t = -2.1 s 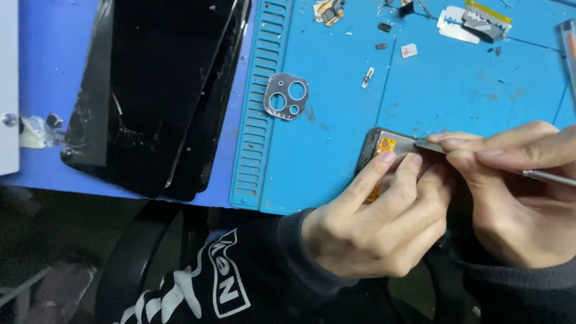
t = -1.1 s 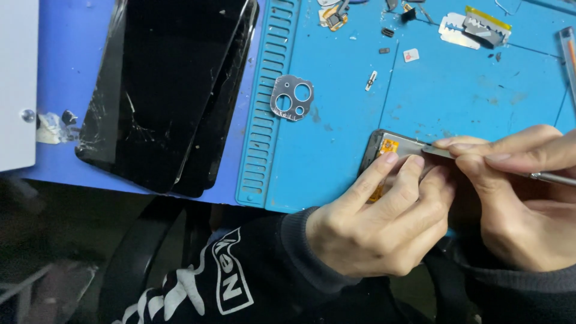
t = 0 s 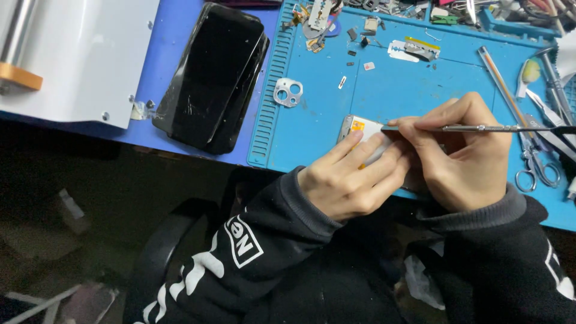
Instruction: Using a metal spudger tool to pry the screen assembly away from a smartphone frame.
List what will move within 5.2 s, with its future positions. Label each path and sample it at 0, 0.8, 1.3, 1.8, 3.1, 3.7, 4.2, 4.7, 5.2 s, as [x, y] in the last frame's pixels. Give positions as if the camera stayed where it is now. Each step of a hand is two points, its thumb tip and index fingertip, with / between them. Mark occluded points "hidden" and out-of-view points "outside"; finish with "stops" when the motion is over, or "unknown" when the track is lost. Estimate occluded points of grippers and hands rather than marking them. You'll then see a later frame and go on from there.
phone screen assembly with orange flex cable: [389, 154] [421, 175] [427, 173] [428, 177] [432, 182] stops
metal spudger tool: [481, 129] [517, 176] [526, 185] [520, 179] [525, 176] [527, 178] [525, 178] stops
left hand: [392, 169]/[399, 152] [399, 194]/[410, 181] [403, 194]/[414, 179] [403, 196]/[412, 179] [411, 204]/[423, 182] [411, 211]/[425, 186] [411, 206]/[428, 182] [412, 210]/[425, 185] [412, 212]/[425, 186]
right hand: [410, 124]/[432, 133] [444, 152]/[461, 151] [462, 161]/[455, 164] [458, 158]/[469, 173] [450, 151]/[462, 160] [452, 149]/[478, 157] [449, 150]/[459, 164] [444, 152]/[479, 165] [443, 151]/[478, 164]

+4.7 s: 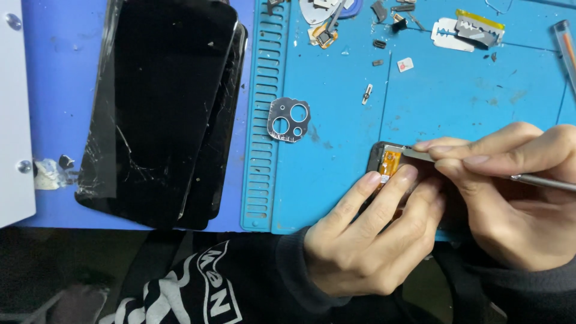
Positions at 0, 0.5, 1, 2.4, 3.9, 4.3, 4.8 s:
metal spudger tool: [543, 182] [541, 181] [541, 178] [541, 183] [539, 183] [537, 185] [531, 185]
right hand: [451, 153]/[491, 167] [450, 152]/[490, 166] [450, 152]/[490, 163] [456, 154]/[472, 168] [450, 151]/[485, 166] [445, 155]/[486, 167] [442, 153]/[478, 165]

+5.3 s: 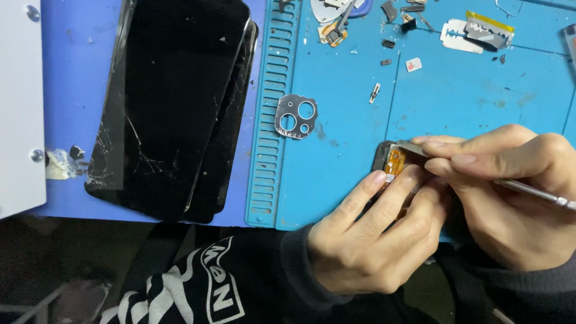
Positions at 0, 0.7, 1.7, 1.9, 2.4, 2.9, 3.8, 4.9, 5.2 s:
phone screen assembly with orange flex cable: [445, 191] [442, 190] [442, 191] [443, 191] [444, 190] [443, 191] [442, 190] [445, 192] [461, 198]
metal spudger tool: [533, 192] [536, 183] [532, 188] [530, 187] [529, 189] [532, 188] [519, 194] [563, 171] outside
left hand: [423, 222]/[435, 191] [420, 223]/[434, 190] [421, 224]/[433, 193] [423, 223]/[435, 190] [423, 223]/[435, 194] [430, 225]/[433, 194] [422, 225]/[432, 194] [424, 221]/[436, 194] [444, 224]/[457, 201]
right hand: [443, 157]/[479, 167] [448, 152]/[484, 166] [444, 155]/[479, 172] [442, 156]/[479, 171] [441, 163]/[478, 173] [445, 154]/[480, 174] [435, 162]/[466, 172] [490, 135]/[498, 139] [557, 165]/outside

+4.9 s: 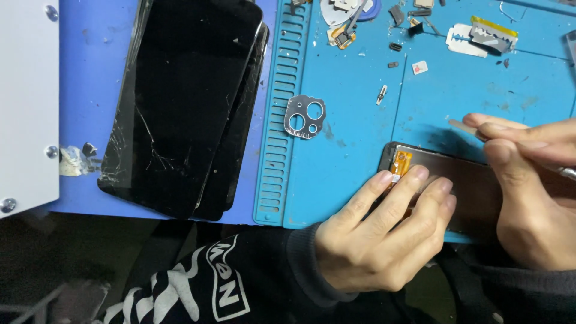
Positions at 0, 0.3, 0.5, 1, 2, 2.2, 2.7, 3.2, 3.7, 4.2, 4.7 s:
phone screen assembly with orange flex cable: [452, 192] [476, 200] [489, 204] [462, 201] [466, 200] [466, 202] [460, 197] [457, 205] [461, 202] [494, 237] outside
metal spudger tool: [567, 172] outside outside outside outside outside outside [496, 172] outside hidden hidden
left hand: [431, 220]/[442, 193] [450, 222]/[463, 200] [444, 230]/[470, 201] [436, 226]/[454, 201] [434, 223]/[448, 201] [440, 226]/[454, 198] [443, 221]/[451, 201] [438, 229]/[448, 205] [432, 225]/[444, 204] [444, 256]/[469, 227] outside/[533, 321]
right hand: [495, 136]/[503, 141] [559, 167]/outside [549, 164]/outside [475, 162]/[515, 176] [527, 166]/[540, 180] [478, 167]/[513, 173] [510, 156]/[527, 165] [483, 156]/[468, 131] [571, 148]/[560, 169] unknown

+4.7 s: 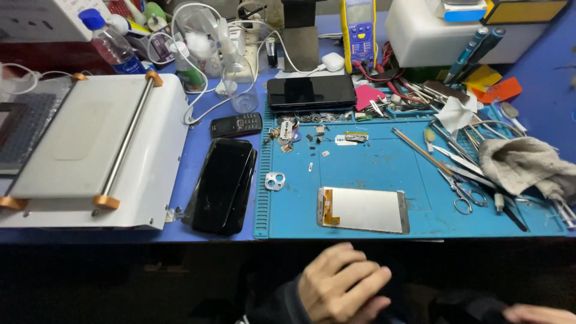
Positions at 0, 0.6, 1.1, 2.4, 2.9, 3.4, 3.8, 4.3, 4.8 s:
phone screen assembly with orange flex cable: [363, 210] [363, 210] [379, 247] [357, 230] [358, 227] [359, 225] [366, 227] [337, 234] [382, 266]
metal spudger tool: hidden [530, 296] [519, 226] [467, 237] [459, 232] [453, 228] [468, 228] stops
left hand: [385, 299]/[384, 268] [328, 276]/[331, 268] [355, 279]/[356, 228] [339, 264]/[322, 215] [340, 266]/[325, 211] [329, 261]/[326, 202] [352, 262]/[347, 217] [320, 243]/[321, 217] [375, 300]/[385, 284]
right hand: [574, 318]/[528, 298] [527, 293]/[474, 281] [458, 225]/[467, 207] [445, 233]/[451, 231] unknown

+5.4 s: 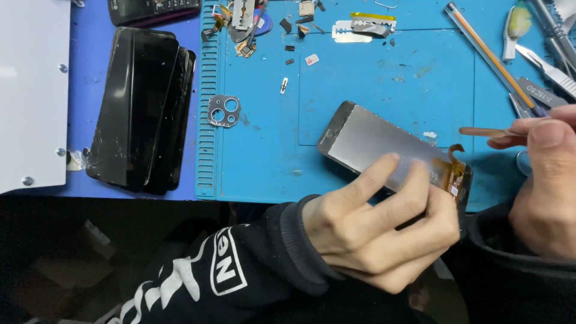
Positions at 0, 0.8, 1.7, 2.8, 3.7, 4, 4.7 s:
phone screen assembly with orange flex cable: [396, 160] [359, 143] [353, 150] [351, 144] [352, 147] stops
metal spudger tool: [553, 136] [555, 134] [545, 119] [537, 159] [532, 160] [534, 158] [531, 163]
left hand: [426, 215]/[434, 197] [385, 185]/[384, 163] [410, 215]/[421, 134] [392, 160]/[401, 131] [392, 172]/[403, 134] [393, 173]/[404, 135] [397, 177]/[406, 137]
right hand: [557, 140]/[539, 136] [513, 123]/[520, 119] [513, 106]/[497, 107] [472, 145]/[493, 152] [454, 133]/[461, 148] [458, 134]/[467, 145] [449, 134]/[484, 144]

